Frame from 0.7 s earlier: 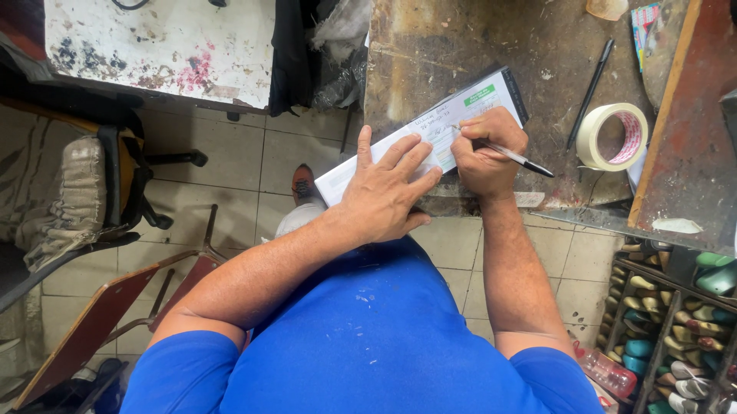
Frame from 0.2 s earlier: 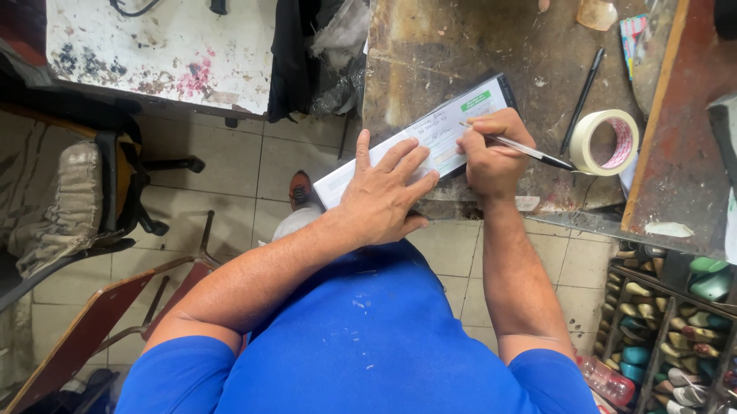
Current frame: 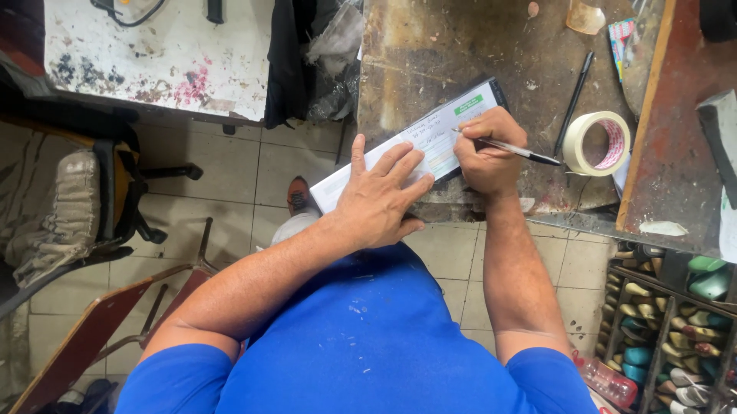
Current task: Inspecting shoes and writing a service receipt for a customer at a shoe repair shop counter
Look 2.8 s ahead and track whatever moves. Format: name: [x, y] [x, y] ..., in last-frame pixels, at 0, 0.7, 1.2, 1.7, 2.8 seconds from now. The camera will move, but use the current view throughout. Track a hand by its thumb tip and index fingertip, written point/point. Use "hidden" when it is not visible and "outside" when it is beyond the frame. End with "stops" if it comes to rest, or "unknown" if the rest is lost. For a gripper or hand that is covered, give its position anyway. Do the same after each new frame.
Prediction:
white ballpoint pen with black cap: [507, 146] [503, 150] [502, 149] [507, 148] [488, 166]
right hand: [463, 132]/[469, 137] [463, 134]/[465, 137] [463, 134]/[467, 135] [467, 131]/[471, 135] [447, 151]/[447, 156]

